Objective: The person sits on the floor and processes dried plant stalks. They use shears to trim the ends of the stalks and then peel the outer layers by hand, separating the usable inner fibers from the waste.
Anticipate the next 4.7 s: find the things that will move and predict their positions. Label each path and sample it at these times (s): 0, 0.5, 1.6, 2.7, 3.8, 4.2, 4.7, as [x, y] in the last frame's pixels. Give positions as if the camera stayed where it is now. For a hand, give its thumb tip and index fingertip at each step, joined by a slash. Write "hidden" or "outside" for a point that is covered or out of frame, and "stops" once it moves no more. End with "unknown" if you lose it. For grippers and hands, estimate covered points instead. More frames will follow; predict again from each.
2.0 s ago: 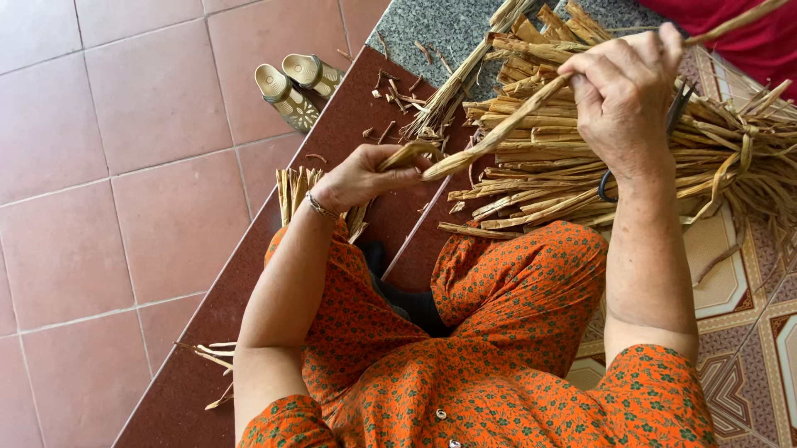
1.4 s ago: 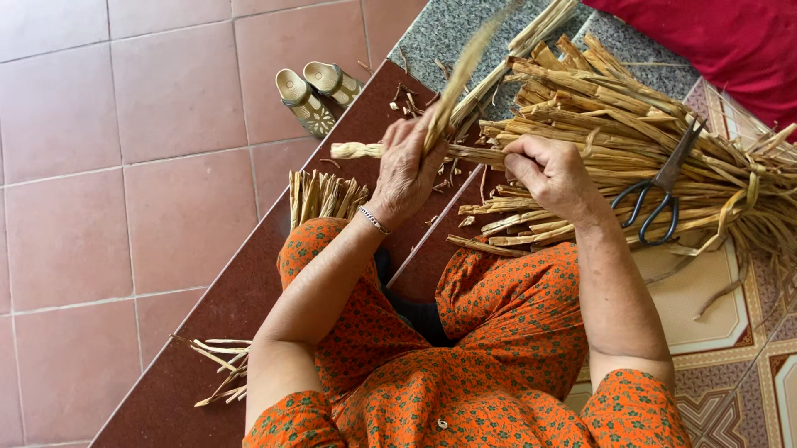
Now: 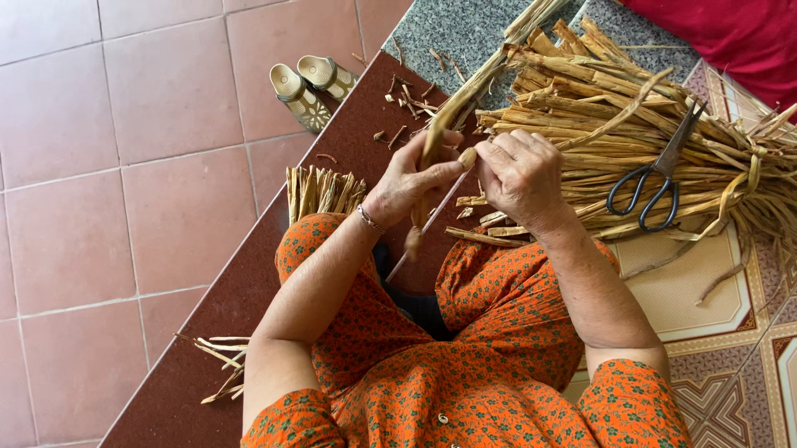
small bunch of long dried stalks: [433, 149] [444, 153] [423, 123] [454, 168] [390, 130] [345, 140] [395, 145]
left hand: [457, 165]/[460, 151] [459, 162]/[450, 162] [409, 112]/[433, 129] [454, 187]/[450, 195] [400, 157]/[405, 148] [359, 160]/[360, 143] [391, 164]/[396, 171]
right hand: [484, 148]/[481, 145] [472, 156]/[472, 153] [490, 165]/[490, 164] [466, 185]/[472, 179] [510, 142]/[514, 119] [449, 157]/[447, 149] [474, 139]/[471, 145]

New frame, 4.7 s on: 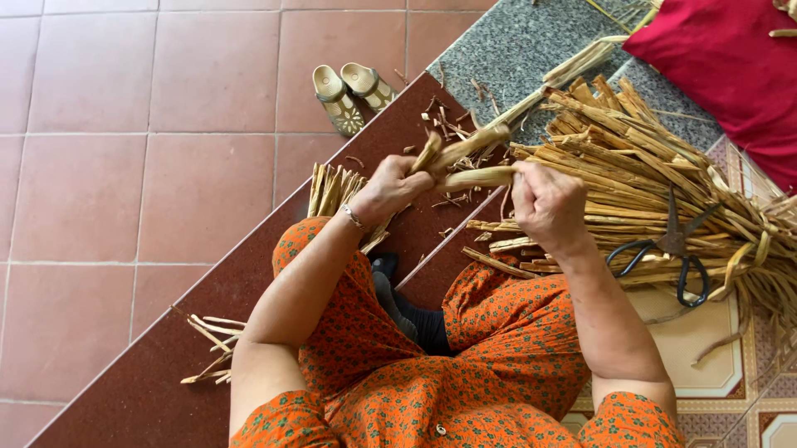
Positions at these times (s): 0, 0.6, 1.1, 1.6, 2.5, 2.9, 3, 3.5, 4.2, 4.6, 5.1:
small bunch of long dried stalks: [436, 159] [446, 161] [438, 152] [471, 180] [474, 164] [421, 142] [421, 138] [455, 158] [494, 195] [512, 195] [520, 209]
left hand: [428, 177]/[432, 184] [447, 178]/[448, 174] [452, 172]/[457, 156] [476, 209]/[483, 181] [482, 188]/[484, 176] [422, 150]/[427, 143] [422, 154]/[425, 150] [456, 163]/[464, 166] [447, 239]/[438, 217] [418, 248]/[419, 200] [508, 224]/[507, 207]
right hand: [513, 168]/[509, 173] [514, 184]/[512, 183] [493, 202]/[496, 195] [512, 178]/[513, 182] [495, 192]/[496, 179] [577, 185]/[579, 179] [585, 179]/[588, 177] [531, 185]/[534, 199] [551, 152]/[535, 154] [591, 156]/[573, 163] [525, 205]/[502, 180]

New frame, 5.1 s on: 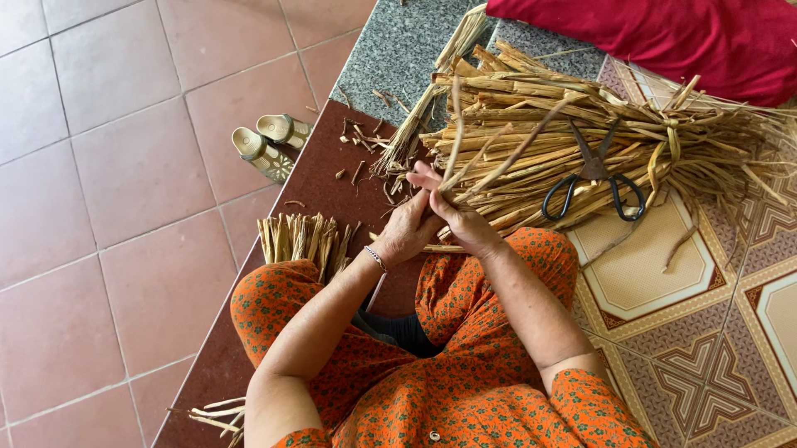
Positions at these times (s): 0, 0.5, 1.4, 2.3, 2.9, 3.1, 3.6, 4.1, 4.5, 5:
black-handled metal shears: [593, 168] [590, 171] [552, 186] [457, 206] [421, 210] [413, 209] [425, 196] [430, 188] [447, 199] [428, 209]
small bunch of long dried stalks: [442, 199] [400, 180] [367, 179] [362, 185] [360, 176] [368, 182] [372, 180] [366, 182] [209, 205] [282, 331]
left hand: [442, 216]/[435, 201] [407, 183]/[414, 184] [381, 168]/[387, 167] [376, 186]/[379, 185] [362, 175]/[368, 163] [369, 178]/[372, 161] [376, 190]/[375, 169] [369, 192]/[361, 169] [216, 199]/[228, 192] [266, 338]/[274, 331]
right hand: [436, 197]/[413, 180] [567, 198]/[603, 177] [580, 199]/[546, 184] [471, 222]/[450, 192] [428, 227]/[429, 198] [420, 223]/[425, 191] [441, 208]/[428, 179] [442, 199]/[432, 184] [460, 197]/[448, 200] [439, 213]/[444, 213]

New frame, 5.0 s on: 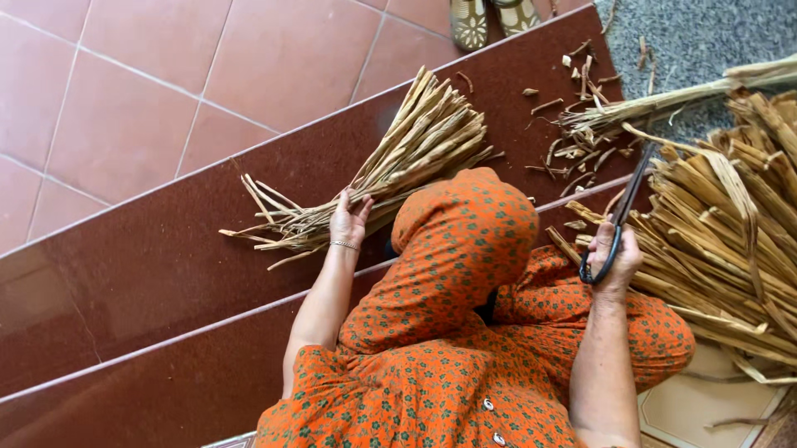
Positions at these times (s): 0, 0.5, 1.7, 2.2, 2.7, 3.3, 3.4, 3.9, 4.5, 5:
black-handled metal shears: [619, 218] [742, 272] [724, 311] [663, 286] [652, 256] [690, 247] [698, 241] [628, 241] [653, 221] [659, 218]
small bunch of long dried stalks: [361, 193] [370, 179] hidden hidden hidden hidden hidden hidden hidden hidden
handful of dried stalks with thick ends: hidden hidden [688, 158] [618, 61] [582, 52] [592, 76] [611, 139] [623, 185] [624, 164] [626, 176]
left hand: [342, 186]/[351, 186] [361, 215]/[364, 221] [687, 132]/[673, 95] [609, 37]/outside [570, 26]/outside [600, 115]/[613, 51] [614, 157]/[634, 101] [641, 133]/[654, 141] [645, 156]/[638, 166] [638, 176]/[630, 187]
right hand: [606, 223]/[602, 224] [732, 277]/[730, 265] [712, 321]/[707, 295] [649, 310]/[650, 274] [644, 273]/[649, 243] [657, 249]/[666, 231] [646, 236]/[673, 222] [574, 240]/[610, 231] [645, 248]/[636, 211] [651, 239]/[640, 209]

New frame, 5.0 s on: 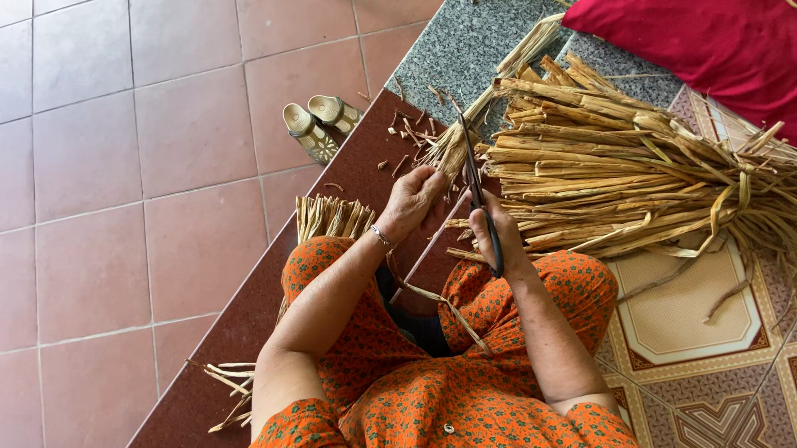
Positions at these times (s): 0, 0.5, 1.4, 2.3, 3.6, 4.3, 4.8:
black-handled metal shears: [477, 193] [478, 188] [484, 138] [450, 185] [457, 183] [553, 118] [496, 126]
handful of dried stalks with thick ends: [436, 180] [426, 173] [420, 185] [406, 180] [413, 181] [410, 189] [423, 173]
left hand: [441, 176]/[446, 185] [436, 171]/[438, 178] [433, 167]/[441, 156] [422, 159]/[426, 155] [423, 164]/[429, 163] [434, 174]/[448, 196] [443, 165]/[451, 154]
right hand: [475, 211]/[469, 194] [468, 200]/[475, 202] [467, 165]/[477, 142] [449, 201]/[443, 185] [460, 199]/[449, 197] [554, 132]/[565, 116] [475, 157]/[483, 134]

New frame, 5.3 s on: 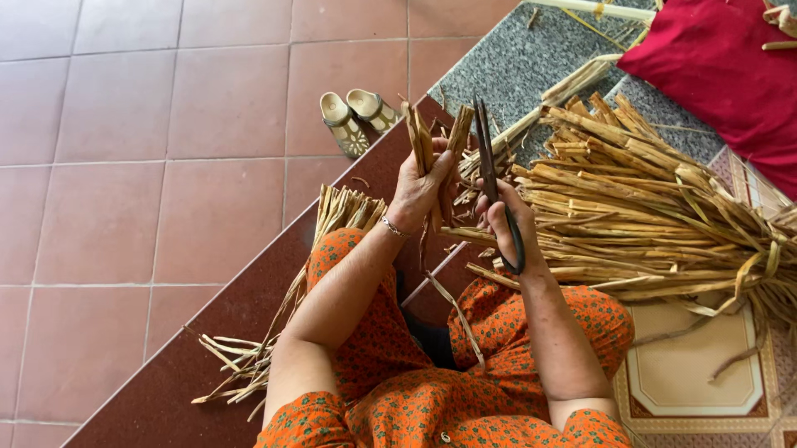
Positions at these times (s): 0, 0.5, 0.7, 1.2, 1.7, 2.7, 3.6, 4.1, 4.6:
black-handled metal shears: [489, 180] [488, 187] [491, 187] [492, 185] [576, 161] [481, 174] [476, 185] [498, 181] [616, 171]
handful of dried stalks with thick ends: [431, 174] [440, 176] [443, 176] [443, 178] [412, 172] [422, 169] [429, 173] [430, 171] [305, 150]
left hand: [449, 155]/[453, 147] [460, 162]/[465, 159] [462, 164]/[465, 162] [460, 163]/[464, 163] [440, 166]/[443, 175] [434, 149]/[441, 145] [447, 156]/[448, 153] [438, 146]/[445, 154] [319, 117]/[252, 99]
right hand: [493, 203]/[481, 181] [490, 206]/[483, 186] [487, 208]/[482, 188] [487, 201]/[485, 196] [569, 175]/[583, 163] [465, 197]/[470, 171] [471, 205]/[469, 186] [490, 199]/[485, 193] [605, 183]/[615, 174]

